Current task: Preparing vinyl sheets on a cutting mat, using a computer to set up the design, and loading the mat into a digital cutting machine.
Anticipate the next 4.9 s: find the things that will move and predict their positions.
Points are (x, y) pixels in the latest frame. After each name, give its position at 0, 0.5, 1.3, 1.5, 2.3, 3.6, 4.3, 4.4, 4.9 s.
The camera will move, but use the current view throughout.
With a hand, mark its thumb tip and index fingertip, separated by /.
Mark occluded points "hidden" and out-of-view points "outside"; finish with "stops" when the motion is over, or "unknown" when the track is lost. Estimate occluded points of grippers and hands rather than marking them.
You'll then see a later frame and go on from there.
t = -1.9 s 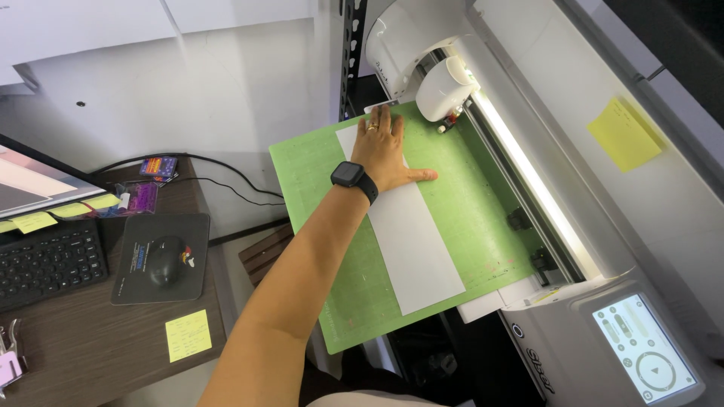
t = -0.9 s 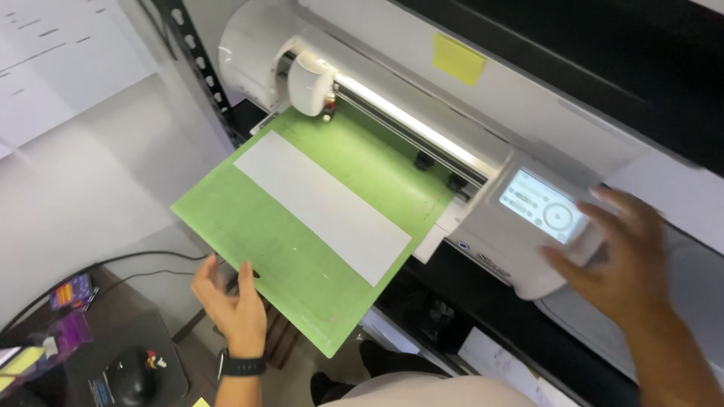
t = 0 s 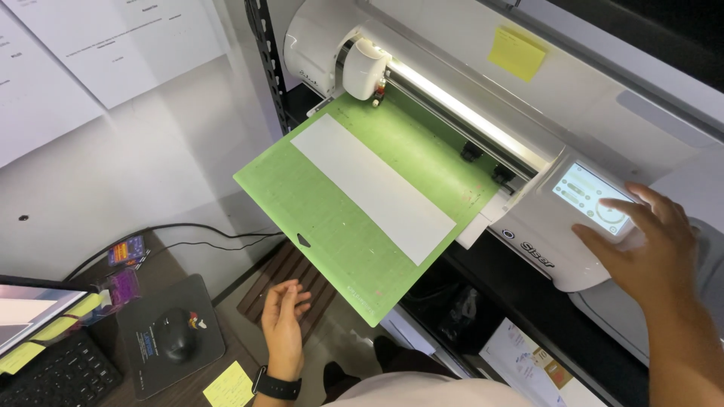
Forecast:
green cutting mat: (368, 201) (364, 201) (400, 159) stops
left hand: (292, 288)/(298, 284) (330, 282)/(330, 301) (309, 284)/(330, 287) (308, 284)/(330, 286) (312, 288)/(329, 287) stops
right hand: (579, 225)/(604, 204) (575, 228)/(600, 203) (574, 228)/(602, 204) (575, 224)/(617, 201) (574, 225)/(617, 202) (572, 223)/(617, 201) (573, 228)/(597, 202) (573, 226)/(597, 203) (574, 226)/(619, 194)

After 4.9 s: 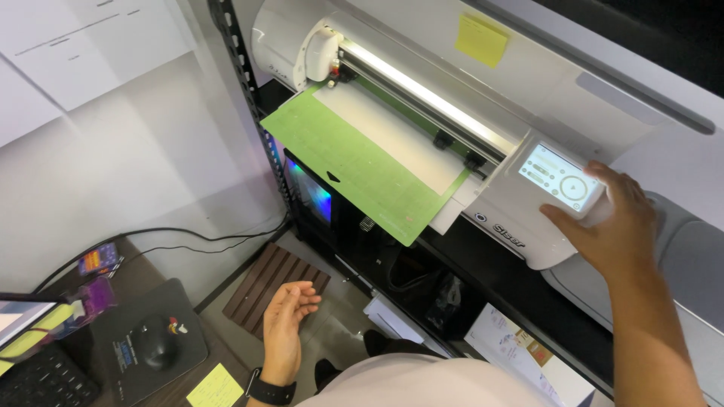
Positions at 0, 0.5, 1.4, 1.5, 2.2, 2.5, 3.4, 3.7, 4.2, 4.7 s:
left hand: (295, 289)/(312, 287) (295, 288)/(311, 287) (292, 291)/(311, 289) (289, 294)/(308, 292) (242, 377)/(260, 367) outside outside outside outside outside
right hand: (545, 209)/(585, 174) (544, 209)/(578, 181) (546, 209)/(586, 181) (545, 208)/(586, 179) (404, 260)/(418, 238) (265, 356)/(247, 344) (143, 345)/(136, 327) (143, 341)/(139, 322) (149, 340)/(144, 323) (144, 348)/(135, 331)

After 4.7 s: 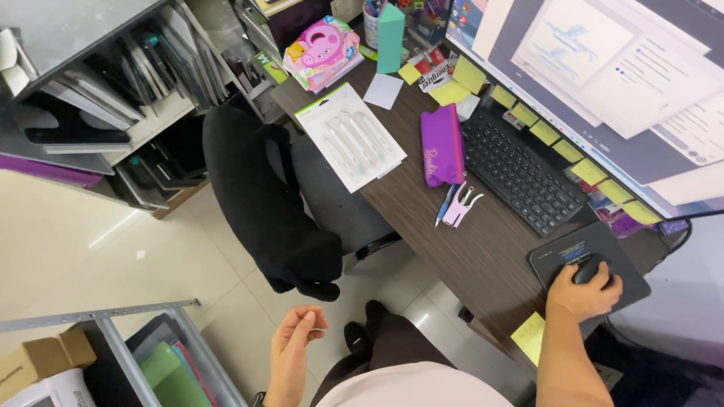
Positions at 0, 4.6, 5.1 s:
left hand: (309, 315)/(324, 314) (76, 273)/(90, 272) (88, 201)/(96, 204)

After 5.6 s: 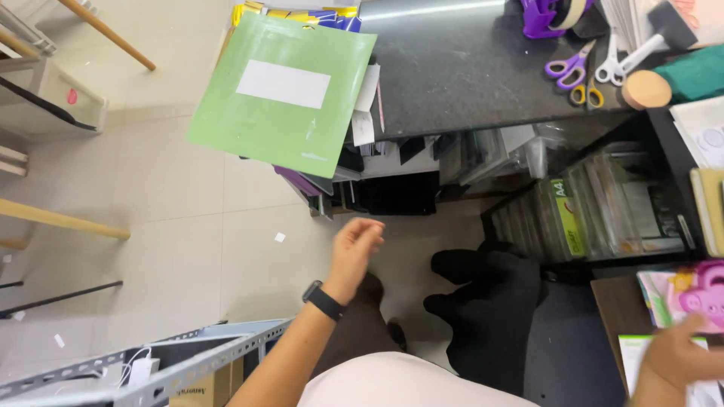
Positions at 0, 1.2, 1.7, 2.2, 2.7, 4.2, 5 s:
green cutting mat: (285, 90) (359, 51) (454, 73) (454, 86) (449, 77) (462, 79) (472, 80)
short gold vinyl piece with white backing: (284, 85) (352, 47) (450, 67) (453, 77) (452, 57) (469, 51) (472, 65)
left hand: (377, 228)/(382, 226) (298, 110)/(288, 87) (401, 101)/(400, 99) (407, 106)/(404, 105) (411, 102)/(409, 104) (434, 104)/(424, 99) (440, 101)/(430, 93)
right hand: (689, 318)/(722, 320) (459, 121)/(458, 116) (552, 129)/(546, 124) (551, 138)/(544, 135) (559, 117)/(554, 96) (446, 81)/(450, 88) (465, 74)/(474, 76)

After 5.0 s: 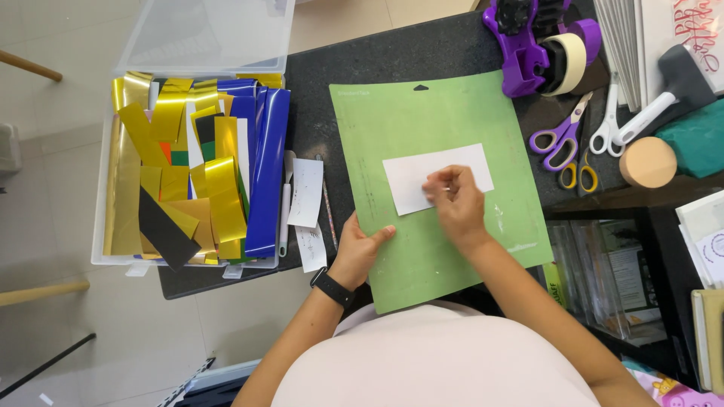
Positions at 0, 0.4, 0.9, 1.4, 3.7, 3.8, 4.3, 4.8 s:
green cutting mat: (439, 187) (420, 170) (459, 154) (435, 160) stops
short gold vinyl piece with white backing: (437, 177) (450, 168) (550, 123) (536, 148) (563, 127) (565, 128) (557, 153) (557, 153)
glossy blue vinyl sheet: (268, 172) (268, 172) (268, 172) (268, 172) (268, 172) (268, 172) (268, 135) (258, 130)
left hand: (400, 226)/(387, 210) (426, 228)/(416, 199) (500, 172)/(510, 143) (436, 187)/(427, 158) (324, 219)/(324, 208) (305, 219)/(306, 211) (289, 175)/(247, 151) (258, 168)/(234, 150)
right hand: (429, 180)/(441, 176) (415, 231)/(446, 145) (540, 135)/(516, 161) (560, 149)/(531, 145) (577, 157)/(571, 124) (578, 155)/(572, 125) (523, 162)/(524, 117) (291, 113)/(278, 101)

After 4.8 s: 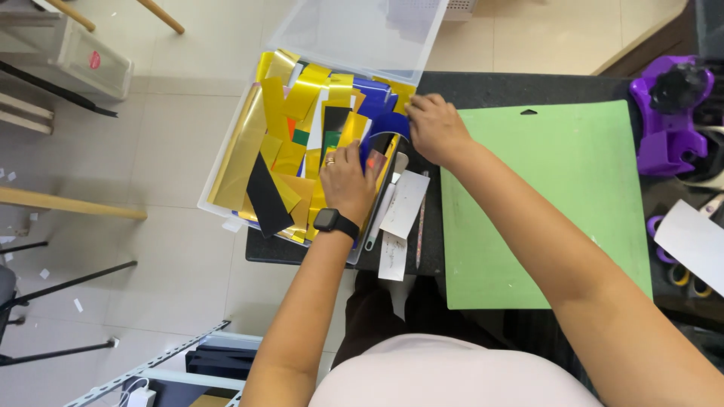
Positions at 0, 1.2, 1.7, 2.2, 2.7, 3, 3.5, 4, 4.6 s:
long gold vinyl strip with white backing: hidden (421, 92) (659, 85) (667, 169) (578, 235) (546, 219) (533, 209) (575, 215) (562, 207)
glossy blue vinyl sheet: (385, 130) (316, 117) (339, 134) (337, 147) stops
left hand: (371, 165)/(357, 142) (307, 175)/(304, 106) (359, 165)/(362, 128) (535, 213)/(550, 117) (465, 212)/(479, 216) (450, 223)/(468, 219) (447, 226)/(462, 212) (513, 202)/(532, 223) (474, 233)/(464, 221)
right hand: (413, 122)/(404, 107) (460, 38)/(461, 49) outside outside outside/(694, 224) (624, 226)/(637, 200) (613, 216)/(615, 206) (569, 245)/(581, 165) (630, 216)/(634, 218)

